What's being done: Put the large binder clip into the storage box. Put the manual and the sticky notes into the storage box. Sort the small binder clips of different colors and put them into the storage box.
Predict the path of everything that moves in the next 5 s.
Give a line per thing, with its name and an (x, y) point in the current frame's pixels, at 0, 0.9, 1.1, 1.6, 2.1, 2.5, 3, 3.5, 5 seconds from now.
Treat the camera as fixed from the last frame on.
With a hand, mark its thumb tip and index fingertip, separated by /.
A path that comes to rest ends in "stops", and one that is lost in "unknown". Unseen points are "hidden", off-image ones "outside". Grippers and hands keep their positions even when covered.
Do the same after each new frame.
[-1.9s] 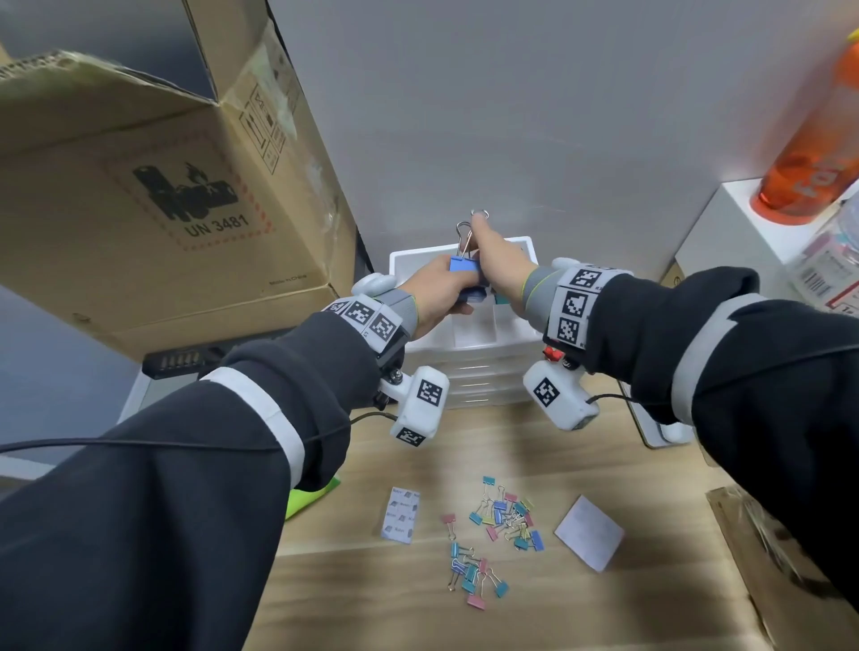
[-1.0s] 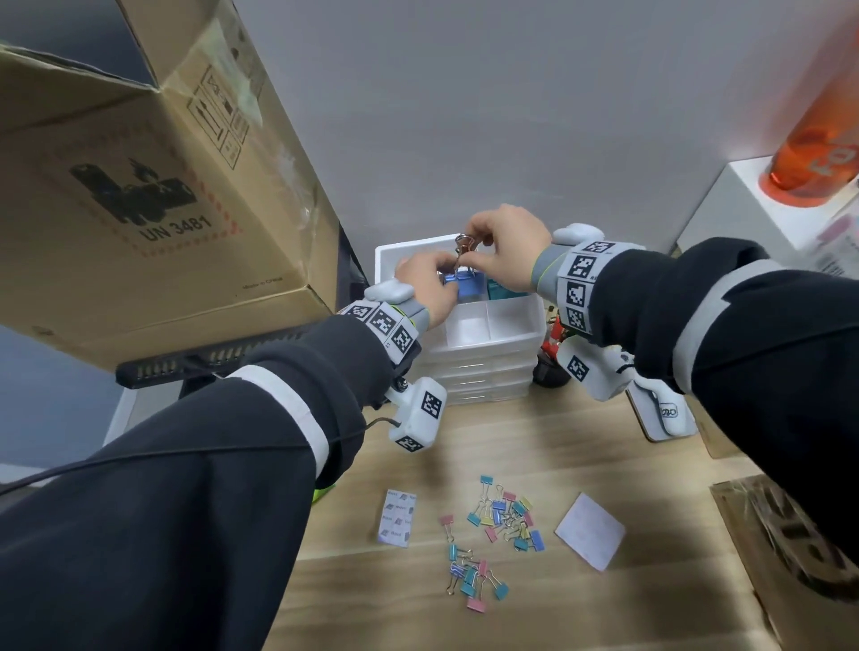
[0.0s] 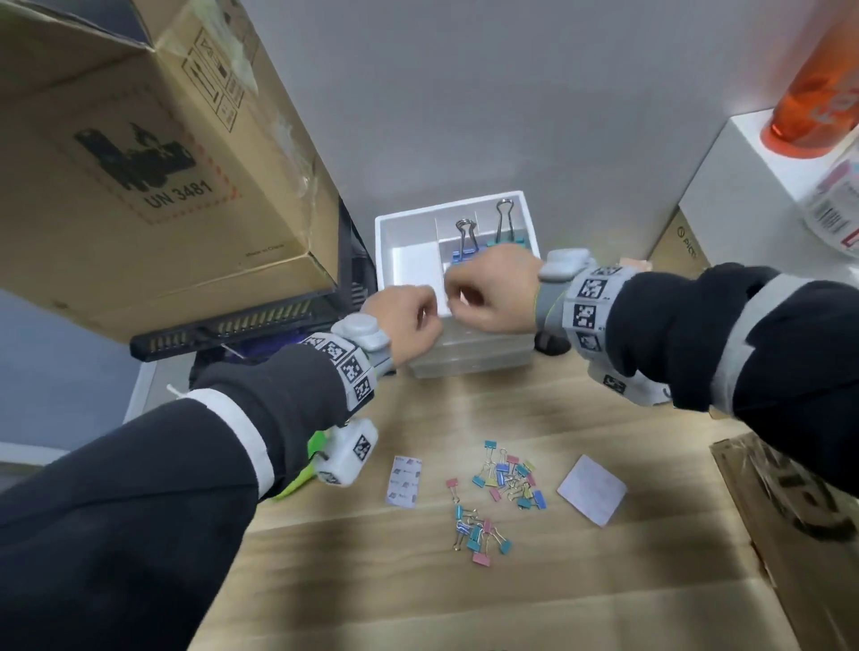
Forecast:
small printed white manual: (404, 481) (408, 486) (407, 490) (424, 461) (435, 359) (422, 296) (398, 256) (412, 269) (418, 260)
pale pink sticky note pad: (592, 490) (578, 503) (583, 507) (522, 438) (468, 358) (443, 283) (422, 257) (432, 268) (398, 269)
left hand: (435, 319)/(429, 324) (401, 493)/(404, 452) (399, 486)/(400, 465) (417, 456)/(415, 453) (437, 345)/(417, 331) (420, 283)/(394, 273) (394, 284)/(376, 265) (393, 308)/(386, 289) (420, 346)/(417, 347)
right hand: (455, 300)/(457, 302) (589, 522)/(571, 478) (577, 502)/(569, 482) (531, 414)/(523, 420) (470, 328)/(451, 334) (431, 273)/(427, 257) (411, 238)/(405, 233) (415, 233)/(403, 230) (460, 355)/(460, 358)

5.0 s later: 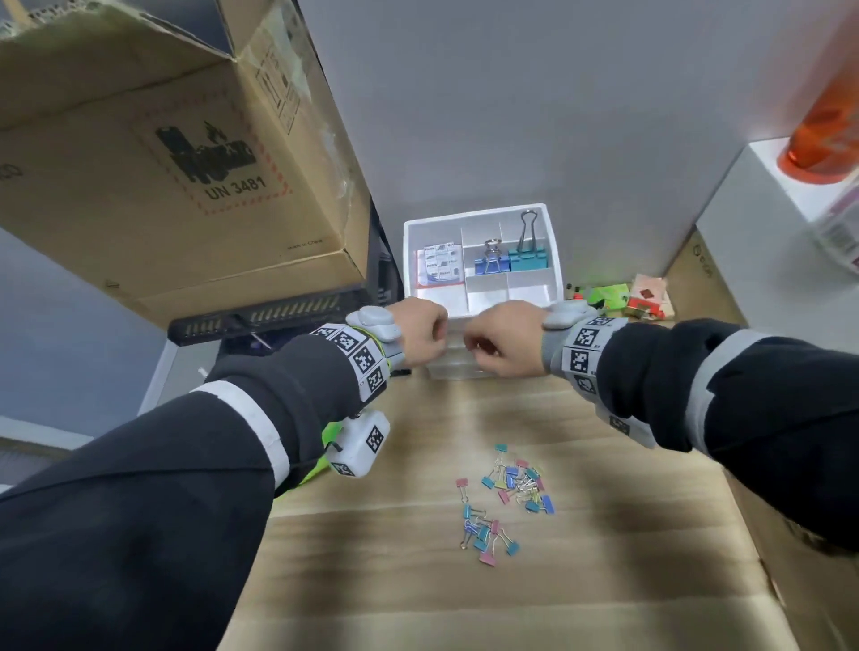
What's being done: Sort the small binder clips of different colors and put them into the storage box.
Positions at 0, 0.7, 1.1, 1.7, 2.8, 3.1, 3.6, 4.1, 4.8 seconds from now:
bunch of small teal binder clips: (493, 513) (493, 513) (493, 513) (493, 513) (486, 542) (486, 540) (550, 521) hidden hidden
left hand: (442, 342)/(439, 343) (460, 526)/(473, 507) (460, 525)/(470, 509) (468, 492)/(459, 503) (475, 552)/(469, 544) (490, 552)/(473, 538) (477, 530)/(471, 542) (460, 524)/(451, 530) (414, 533)/(406, 553)
right hand: (480, 352)/(480, 356) (541, 513)/(526, 516) (557, 506)/(548, 511) (582, 515)/(556, 498) (519, 536)/(527, 544) (511, 548)/(526, 541) (536, 516)/(551, 528) (529, 501)/(509, 509) (480, 502)/(496, 501)

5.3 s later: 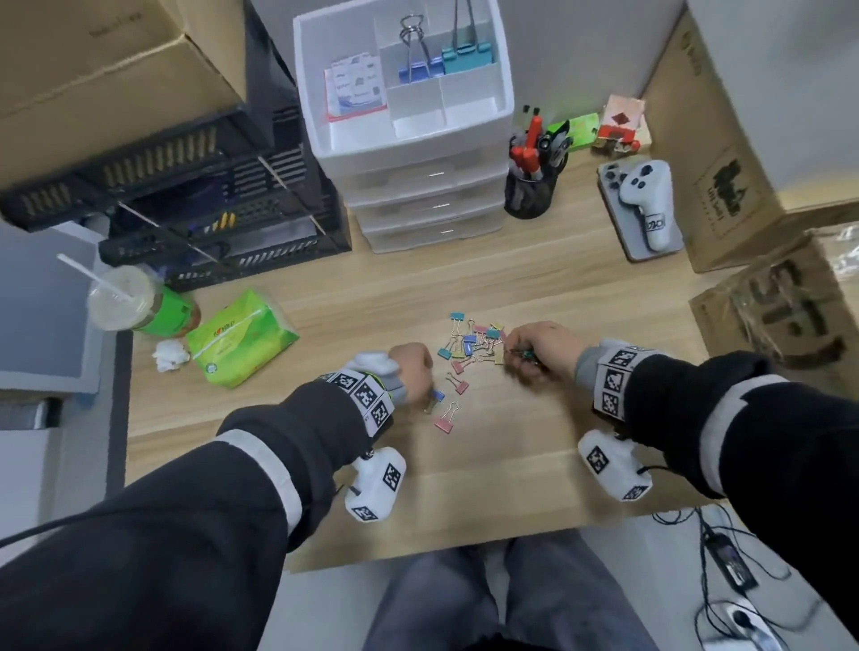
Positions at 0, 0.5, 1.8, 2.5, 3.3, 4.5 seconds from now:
bunch of small teal binder clips: (528, 354) (553, 341) (493, 332) (511, 321) (491, 315) (495, 221)
left hand: (416, 369)/(426, 374) (461, 356)/(446, 345) (435, 313)/(442, 322) (469, 315)/(447, 310) (489, 300)/(473, 290) (378, 144)/(378, 146)
right hand: (518, 350)/(511, 359) (537, 331)/(546, 336) (488, 332)/(503, 323) (500, 311)/(507, 321) (473, 297)/(456, 308) (469, 204)/(469, 210)

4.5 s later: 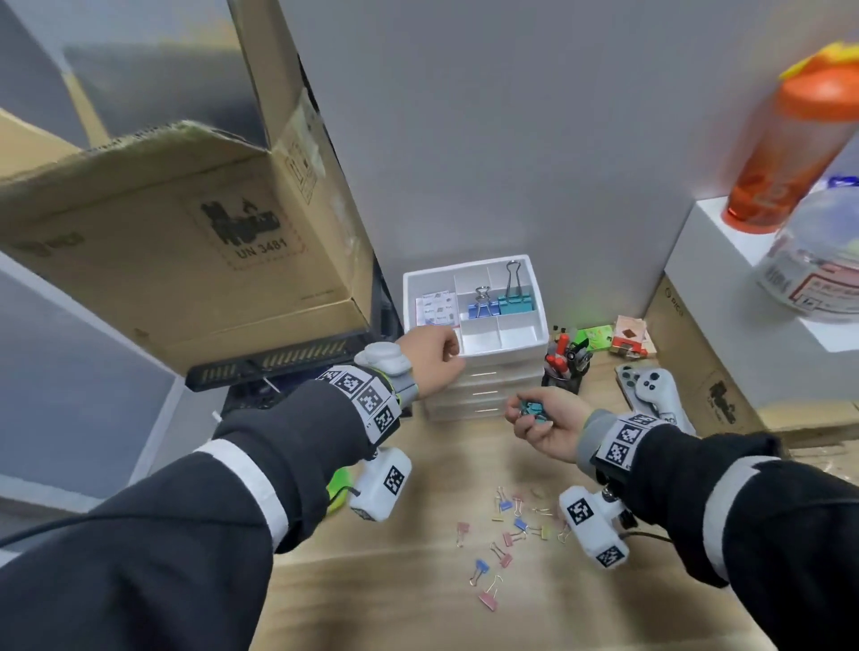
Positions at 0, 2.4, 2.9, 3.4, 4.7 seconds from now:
bunch of small teal binder clips: (534, 409) (464, 284) stops
left hand: (456, 360)/(455, 360) (429, 323)/(415, 318) unknown
right hand: (515, 396)/(516, 403) (457, 250)/(463, 257) (469, 364)/(473, 372) (566, 501)/(559, 498) (528, 533)/(517, 528)

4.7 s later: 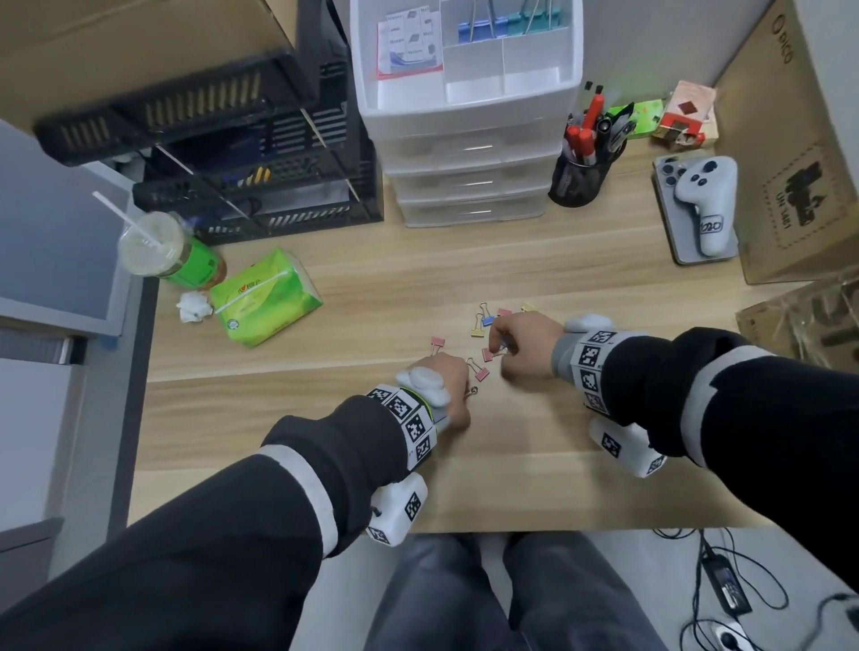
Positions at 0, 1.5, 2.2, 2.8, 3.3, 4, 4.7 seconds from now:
bunch of small pink binder clips: (482, 369) (492, 373) (554, 315) (533, 299) (516, 286) (496, 314) (478, 302)
left hand: (453, 409)/(454, 407) (430, 345)/(404, 356) (447, 347)/(423, 344) (399, 322)/(406, 322) (391, 315)/(386, 340) (403, 344)/(397, 350) (474, 311)/(473, 300)
right hand: (508, 355)/(496, 350) (477, 377)/(498, 379) (543, 307)/(539, 305) (495, 308)/(521, 321) (502, 264)/(505, 280) (484, 307)/(478, 309) (458, 276)/(452, 285)

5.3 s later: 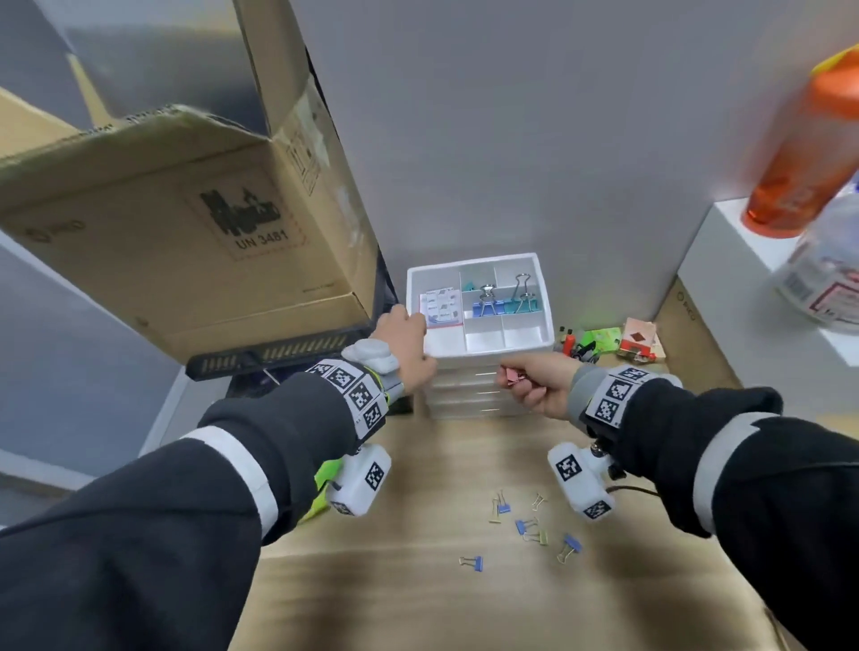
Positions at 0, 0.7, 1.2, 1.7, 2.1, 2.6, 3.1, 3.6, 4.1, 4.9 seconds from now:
bunch of small pink binder clips: (518, 380) (522, 247) (509, 264) (504, 264) (503, 266) (509, 278) (509, 278) hidden hidden hidden
bunch of small yellow binder clips: (526, 522) (526, 522) (526, 522) (526, 522) (526, 522) (526, 522) (526, 522) (526, 522) (526, 522) (540, 500)
left hand: (428, 355)/(420, 337) (427, 312)/(415, 305) (432, 303)/(419, 306) (432, 310)/(420, 307) (435, 312)/(422, 308) (431, 311)/(419, 305) (433, 366)/(423, 363) (451, 513)/(446, 508) (491, 528)/(479, 516) (484, 541)/(472, 529)
right hand: (500, 362)/(505, 373) (519, 249)/(520, 253) (509, 282)/(513, 278) (507, 274)/(501, 273) (511, 272)/(497, 265) (522, 255)/(505, 249) (555, 312)/(543, 306) (568, 502)/(559, 501) (543, 552)/(532, 536) (550, 495)/(548, 494)

